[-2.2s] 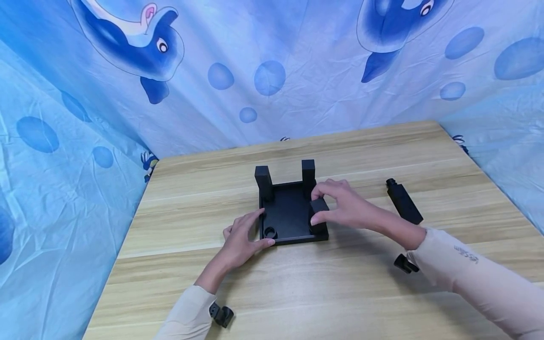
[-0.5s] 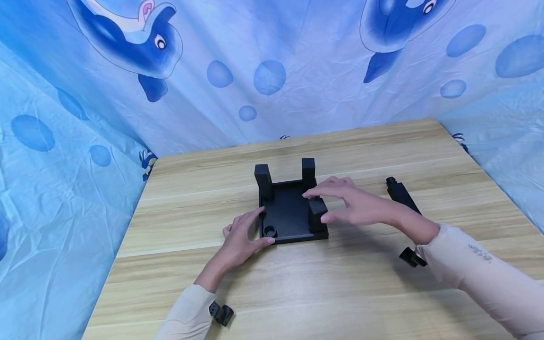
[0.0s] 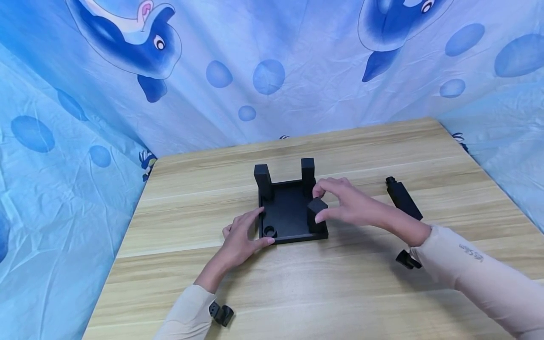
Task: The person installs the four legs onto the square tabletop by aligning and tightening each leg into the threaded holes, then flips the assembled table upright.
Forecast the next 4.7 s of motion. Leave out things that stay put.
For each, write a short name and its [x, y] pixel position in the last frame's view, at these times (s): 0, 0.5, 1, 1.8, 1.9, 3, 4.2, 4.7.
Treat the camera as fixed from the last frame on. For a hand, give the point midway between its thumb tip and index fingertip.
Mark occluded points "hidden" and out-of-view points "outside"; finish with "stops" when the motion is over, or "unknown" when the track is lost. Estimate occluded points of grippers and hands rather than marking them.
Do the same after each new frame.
black threaded table leg: [404, 200] [404, 200] [404, 200] [404, 200] [404, 200] [405, 202] [403, 201] [387, 195]
right hand: [311, 212] [310, 213] [310, 212] [320, 206] [325, 205] [387, 205] [406, 213] [386, 196]

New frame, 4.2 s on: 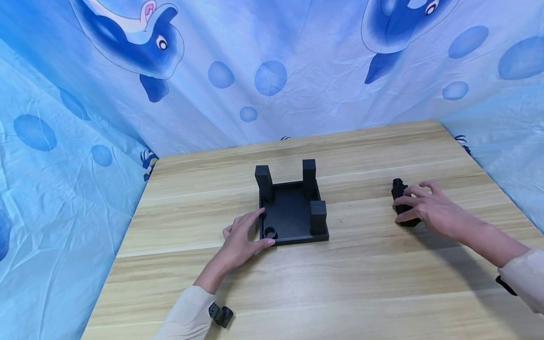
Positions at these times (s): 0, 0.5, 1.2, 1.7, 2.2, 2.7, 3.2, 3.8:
black threaded table leg: [405, 203] [389, 197] [370, 185] [352, 184] [338, 184] [318, 183] [302, 188] [279, 198]
right hand: [408, 215] [387, 198] [373, 178] [354, 176] [338, 176] [319, 174] [300, 180] [275, 188]

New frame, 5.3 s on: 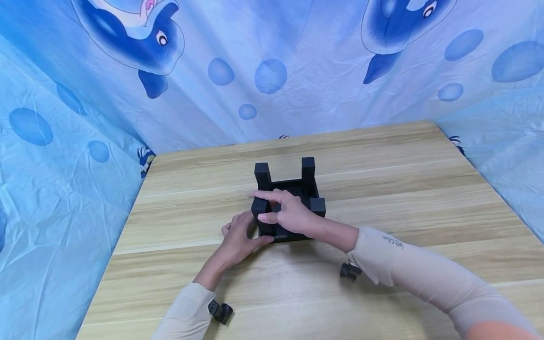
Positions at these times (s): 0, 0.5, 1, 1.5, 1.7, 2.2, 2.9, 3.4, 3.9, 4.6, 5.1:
right hand: [248, 207] [250, 215] [250, 215] [256, 218] [252, 216] [254, 217] [252, 214] [255, 220] [253, 210] [255, 221] [251, 214]

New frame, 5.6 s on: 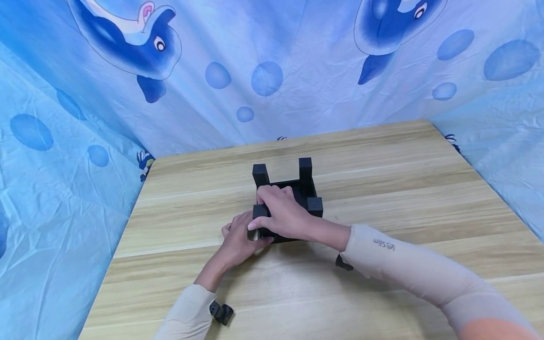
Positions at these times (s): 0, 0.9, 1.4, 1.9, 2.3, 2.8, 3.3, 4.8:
left hand: [264, 227] [265, 226] [264, 225] [254, 226] [241, 218] [245, 211] [253, 214] [248, 206]
right hand: [249, 220] [250, 215] [256, 209] [285, 191] [309, 182] [315, 198] stops

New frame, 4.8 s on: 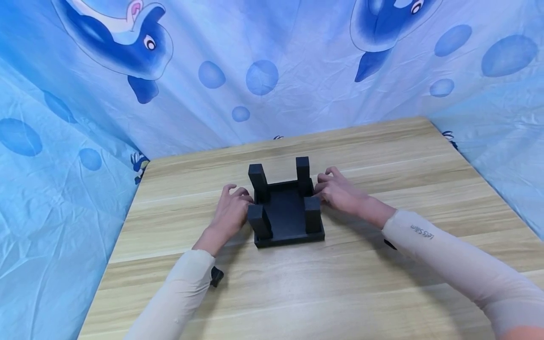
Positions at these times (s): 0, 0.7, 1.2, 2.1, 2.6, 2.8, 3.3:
black square tabletop with two legs attached: [286, 212] [289, 202] [288, 198] [288, 187] [289, 184] [291, 184] hidden
black threaded table leg: [313, 214] [318, 207] [317, 184] [311, 141] hidden hidden hidden
black threaded table leg: [259, 221] [259, 212] [252, 191] [252, 150] hidden hidden hidden
left hand: [244, 207] [240, 197] [248, 199] [247, 195] stops
right hand: [313, 202] [322, 187] [324, 191] [327, 184] stops

